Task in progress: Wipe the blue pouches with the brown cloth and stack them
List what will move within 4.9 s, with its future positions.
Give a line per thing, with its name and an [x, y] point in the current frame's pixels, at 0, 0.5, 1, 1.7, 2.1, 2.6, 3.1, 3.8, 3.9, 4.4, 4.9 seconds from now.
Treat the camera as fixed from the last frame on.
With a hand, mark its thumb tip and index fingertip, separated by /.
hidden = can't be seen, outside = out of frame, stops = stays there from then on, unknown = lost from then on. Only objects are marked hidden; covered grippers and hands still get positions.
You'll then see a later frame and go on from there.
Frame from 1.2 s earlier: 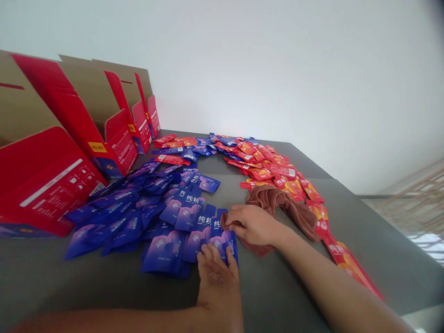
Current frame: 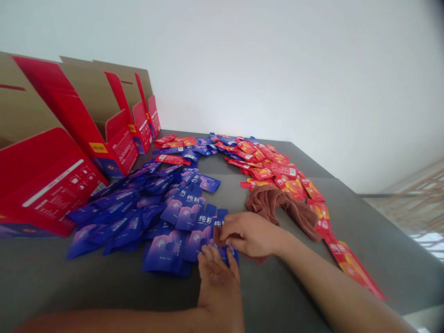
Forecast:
right hand: [231, 242]/[223, 246] [231, 233]/[225, 235] [232, 225]/[227, 227] [231, 233]/[225, 236] [234, 222]/[230, 225] [229, 239]/[223, 241] [227, 246]/[221, 248] [230, 239]/[223, 242] [233, 227]/[227, 229] [231, 236]/[223, 238] [239, 235]/[236, 233]

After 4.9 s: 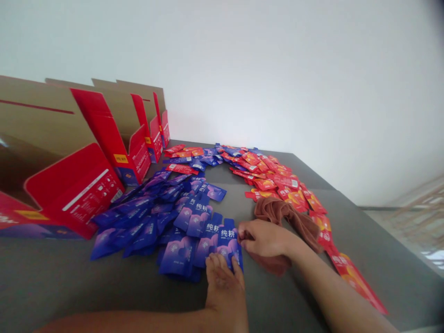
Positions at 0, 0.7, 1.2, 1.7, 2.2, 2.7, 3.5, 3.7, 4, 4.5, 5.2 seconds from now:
brown cloth: [283, 224] [231, 201] [272, 200] [276, 219] [286, 263] [286, 239] [279, 240] [280, 245] [281, 249] [281, 246] [285, 243]
blue pouch: [228, 246] [228, 245] [230, 244] [228, 244] [221, 239] stops
left hand: [227, 278]/[231, 261] [223, 269]/[224, 254] [226, 270]/[226, 254] [224, 267]/[226, 252] [215, 268]/[219, 249] [216, 264]/[217, 246] [217, 263]/[217, 245] unknown
right hand: [245, 243]/[242, 242] [201, 175]/[206, 169] [199, 170]/[202, 166] unknown

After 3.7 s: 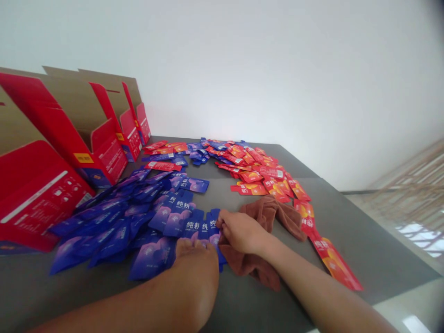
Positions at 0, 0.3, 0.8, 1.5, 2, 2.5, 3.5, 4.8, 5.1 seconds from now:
brown cloth: [262, 237] [263, 241] [263, 238] [267, 235] [265, 231] [263, 232] [264, 233] [269, 228] [265, 234]
blue pouch: [217, 237] [217, 238] [222, 234] [222, 243] [228, 245] [228, 246] [227, 245] stops
right hand: [224, 227]/[219, 226] [223, 229]/[219, 227] [229, 220]/[225, 222] [238, 235]/[222, 234] [235, 229]/[225, 232] [235, 234]/[224, 237] [229, 242]/[218, 242] [241, 224]/[234, 225] [235, 244]/[224, 247]

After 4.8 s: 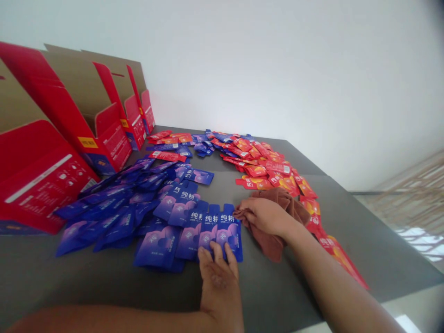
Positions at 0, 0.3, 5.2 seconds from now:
blue pouch: [229, 233] [229, 234] [202, 206]
left hand: [220, 269]/[224, 247] [220, 271]/[224, 249] [207, 285]/[213, 262]
right hand: [246, 217]/[238, 218] [239, 236]/[228, 238] unknown

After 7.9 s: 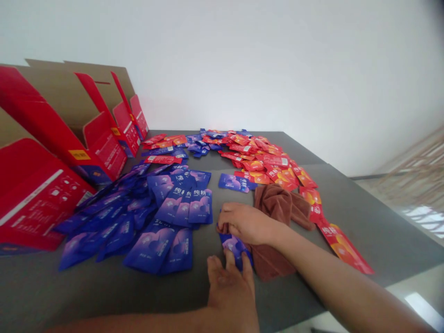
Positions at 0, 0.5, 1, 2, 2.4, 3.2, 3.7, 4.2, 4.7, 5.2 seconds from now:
brown cloth: [275, 228] [276, 235] [280, 239] [279, 237] [288, 240] [270, 228] [270, 226] [280, 239] stops
blue pouch: [236, 247] [237, 243] [237, 244] [238, 244] [237, 243] [206, 239] [205, 241] [204, 244] stops
blue pouch: [235, 183] [235, 183] [235, 183] [235, 183] [235, 183] [230, 183] [236, 204] [236, 242] stops
left hand: [232, 282]/[241, 257] [235, 282]/[241, 257] [233, 282]/[240, 258] [234, 279]/[239, 258] [229, 277]/[235, 253] [212, 263]/[224, 243] unknown
right hand: [229, 228]/[221, 233] [237, 246]/[231, 250] [243, 253]/[236, 261] [239, 237]/[232, 241] [253, 240]/[252, 242] [232, 191]/[237, 187] [229, 210]/[228, 204] [246, 213]/[237, 204] [240, 217]/[232, 218] [239, 219]/[231, 221]

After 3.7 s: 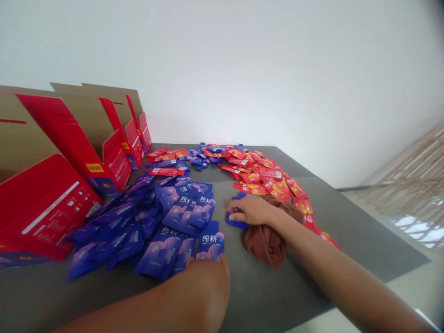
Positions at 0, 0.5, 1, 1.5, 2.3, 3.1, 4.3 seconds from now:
brown cloth: [269, 234] [279, 245] [279, 244] [279, 246] [282, 250] stops
blue pouch: [237, 214] [239, 249] stops
right hand: [232, 219]/[229, 213] [248, 221]/[239, 213] [242, 226]/[234, 226] [241, 228]/[233, 230] [243, 241]/[234, 245] [242, 236]/[235, 240] [243, 231]/[236, 235]

